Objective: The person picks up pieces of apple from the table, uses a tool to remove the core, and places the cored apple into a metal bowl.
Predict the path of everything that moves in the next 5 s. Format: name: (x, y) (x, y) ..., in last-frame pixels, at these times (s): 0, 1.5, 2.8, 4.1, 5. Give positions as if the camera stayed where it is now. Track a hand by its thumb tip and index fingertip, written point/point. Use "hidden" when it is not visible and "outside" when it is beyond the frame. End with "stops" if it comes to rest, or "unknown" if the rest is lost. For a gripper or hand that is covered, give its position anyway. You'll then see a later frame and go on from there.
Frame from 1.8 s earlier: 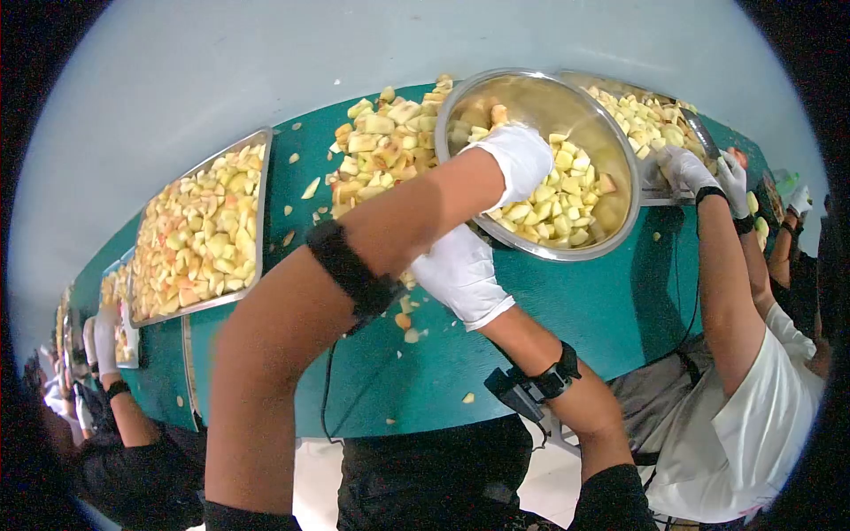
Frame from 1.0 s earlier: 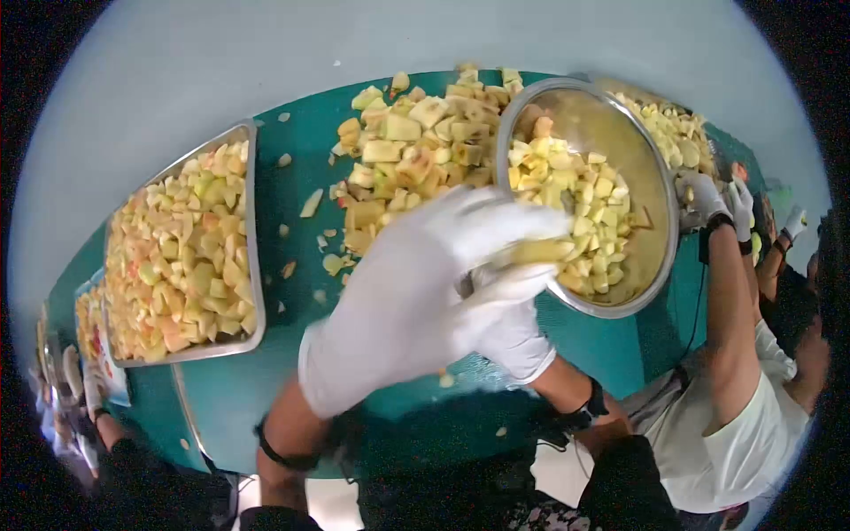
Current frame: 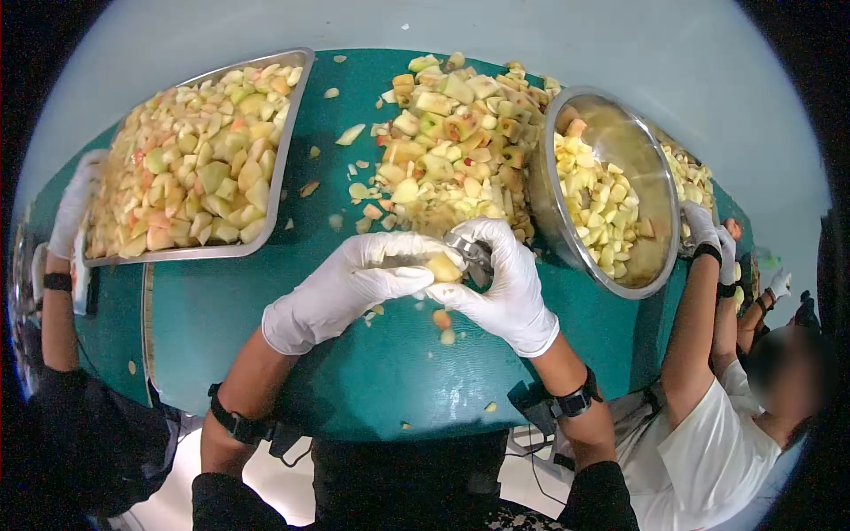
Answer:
metal ring-tipped coring tool: (473, 258) (456, 250) (468, 267) (468, 236) hidden
peeled yellow apple chunk: (442, 268) (425, 247) (428, 256) hidden hidden
left hand: (427, 278)/(445, 255) (426, 270)/(431, 241) (432, 274)/(440, 246) (587, 166)/(592, 138) (642, 207)/(641, 193)
right hand: (425, 297)/(456, 236) (432, 262)/(456, 250) (437, 271)/(448, 279) (463, 243)/(475, 242) (453, 254)/(458, 237)

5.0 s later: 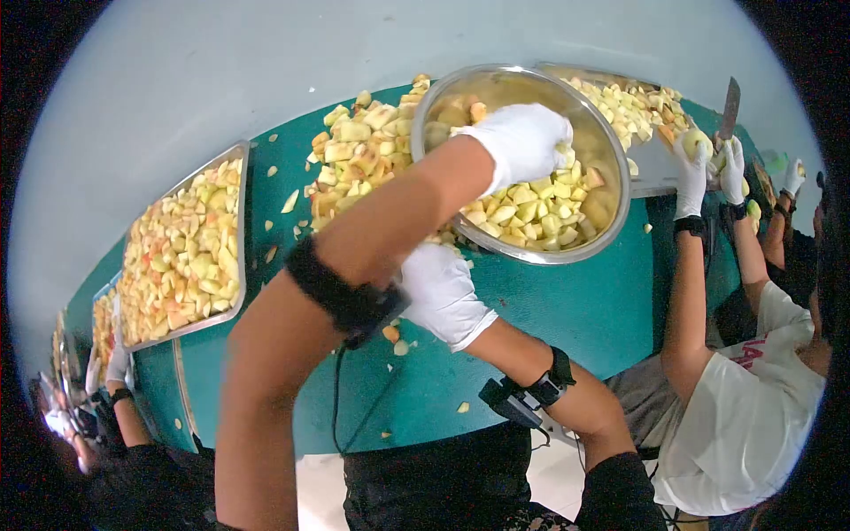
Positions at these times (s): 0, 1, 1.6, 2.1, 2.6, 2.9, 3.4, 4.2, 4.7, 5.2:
metal ring-tipped coring tool: hidden (370, 243) (382, 251) (378, 266) (387, 240) (366, 240) (382, 243) (384, 244) (379, 248) (377, 252)
small pale yellow apple chunk: hidden (340, 245) (349, 253) (351, 259) (337, 247) (344, 250) (351, 249) (353, 253) stops
left hand: (560, 160)/(559, 145) (334, 253)/(339, 233) (347, 265)/(344, 237) (351, 269)/(347, 245) (334, 258)/(335, 233) (340, 261)/(342, 234) (335, 258)/(347, 237) (349, 268)/(353, 241) (343, 267)/(347, 243) (345, 270)/(343, 245)
right hand: (384, 274)/(389, 258) (361, 256)/(373, 240) (362, 268)/(379, 253) (360, 277)/(382, 270) (375, 252)/(381, 241) (371, 259)/(371, 238) (366, 263)/(384, 245) (369, 261)/(384, 245) (359, 274)/(378, 245) (360, 270)/(380, 251)

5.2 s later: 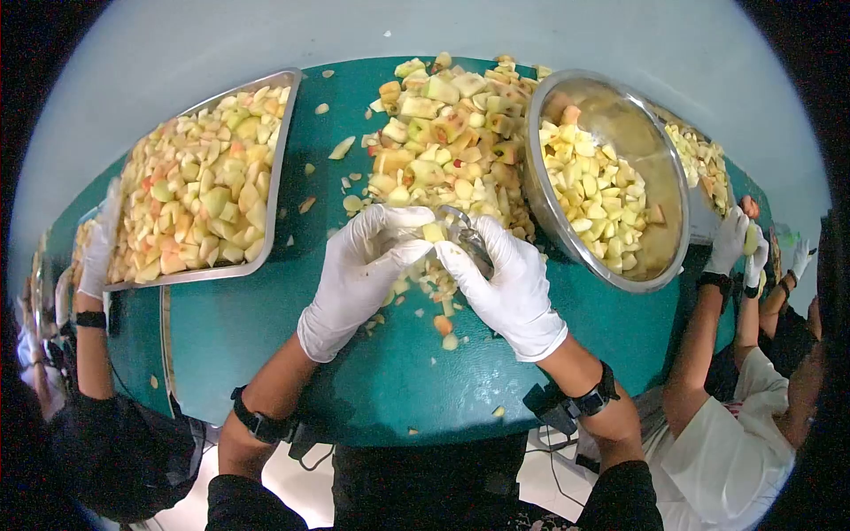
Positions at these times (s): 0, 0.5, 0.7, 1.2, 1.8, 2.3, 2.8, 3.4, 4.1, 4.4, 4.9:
metal ring-tipped coring tool: (464, 235) (461, 238) (462, 241) (463, 243) (464, 244) (484, 233) (480, 223) (469, 230) (434, 213) (443, 217) (462, 225)
small pale yellow apple chunk: (433, 232) (432, 235) (432, 236) (432, 237) (429, 245) (431, 234) (317, 159) hidden hidden hidden hidden
right hand: (441, 252)/(465, 233) (440, 254)/(462, 239) (441, 254)/(460, 245) (436, 257)/(461, 253) (438, 257)/(467, 259) (454, 240)/(470, 247) (465, 232)/(474, 245) (455, 238)/(470, 255) (440, 280)/(449, 239) (437, 275)/(445, 232) (445, 263)/(449, 233)

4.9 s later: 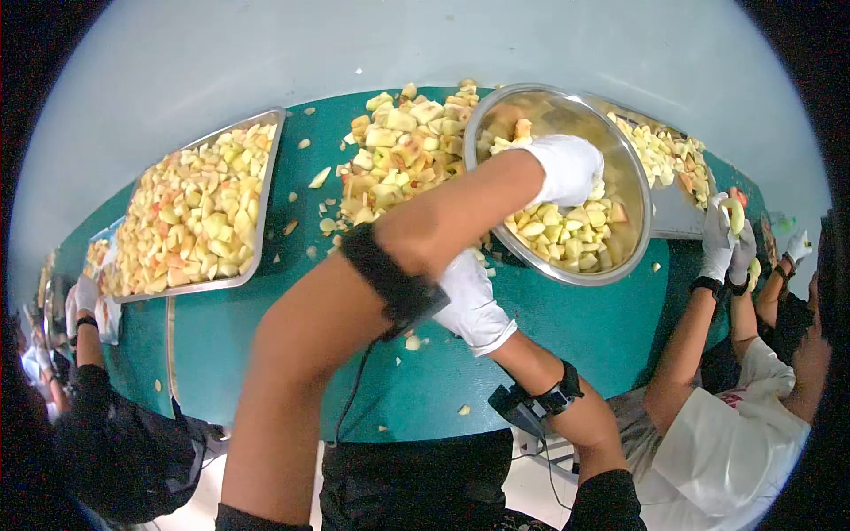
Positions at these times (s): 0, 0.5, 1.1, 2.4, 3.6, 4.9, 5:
metal ring-tipped coring tool: (416, 237) (431, 244) (413, 257) (419, 258) (423, 247) (429, 238) (428, 238)
long yellow apple wedge: hidden (404, 211) (386, 263) (391, 251) (393, 243) (388, 238) (387, 238)
left hand: (585, 190)/(588, 184) (380, 204)/(404, 174) (366, 258)/(384, 237) (380, 251)/(410, 237) (386, 253)/(405, 248) (387, 251)/(391, 241) (386, 250)/(390, 240)
right hand: (403, 271)/(409, 246) (408, 243)/(423, 251) (380, 296)/(408, 254) (388, 278)/(409, 250) (399, 251)/(402, 250) stops

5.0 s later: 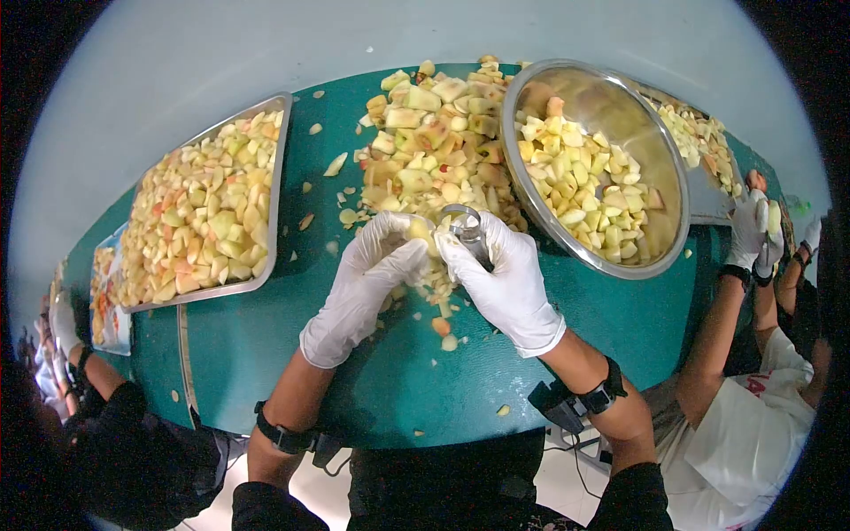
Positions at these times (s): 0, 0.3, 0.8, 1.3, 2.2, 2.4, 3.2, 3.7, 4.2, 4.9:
metal ring-tipped coring tool: (466, 230) (465, 230) (471, 219) (461, 238) (471, 244) (472, 225) (460, 241) (462, 248) (472, 223) (460, 226)
long yellow apple wedge: (420, 231) (414, 226) (405, 219) (416, 230) (415, 228) (411, 228) (417, 232) stops
left hand: (419, 244)/(422, 233) (411, 238)/(414, 223) (401, 232)/(404, 213) (410, 241)/(412, 217) (407, 237)/(407, 218) (408, 239)/(408, 219) (413, 244)/(409, 222) (410, 243)/(415, 225) (412, 240)/(415, 224) (420, 245)/(417, 221)
right hand: (439, 245)/(447, 233) (435, 253)/(447, 239) (445, 237)/(454, 227) (430, 252)/(457, 244) (436, 253)/(462, 253) (436, 244)/(464, 241) (431, 254)/(468, 254) (432, 259)/(463, 263) (446, 233)/(461, 228) (441, 238)/(453, 231)

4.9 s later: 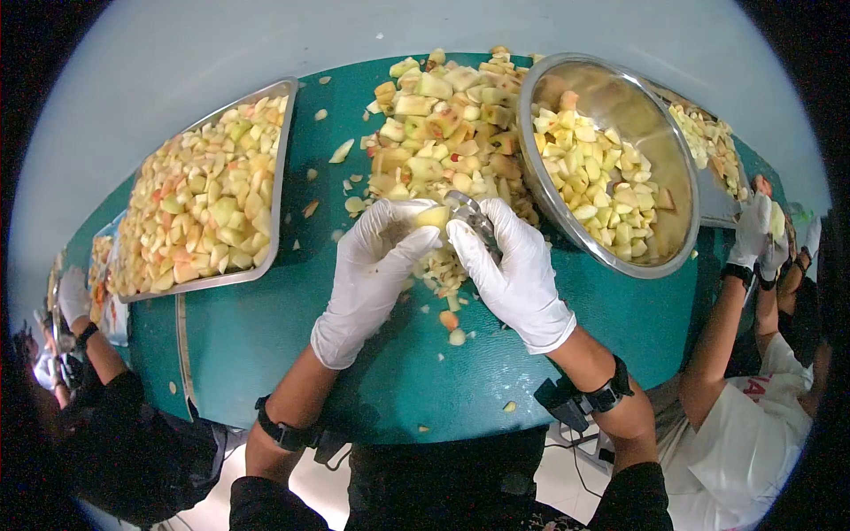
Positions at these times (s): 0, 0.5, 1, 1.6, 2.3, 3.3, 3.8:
left hand: (431, 236)/(428, 211) (434, 241)/(432, 218) (437, 244)/(436, 227) (431, 236)/(434, 221) (436, 238)/(439, 225) (437, 242)/(435, 217) (432, 241)/(429, 221)
right hand: (454, 229)/(465, 222) (450, 231)/(462, 232) (451, 234)/(456, 236) (445, 236)/(458, 228) (442, 241)/(460, 234) stops

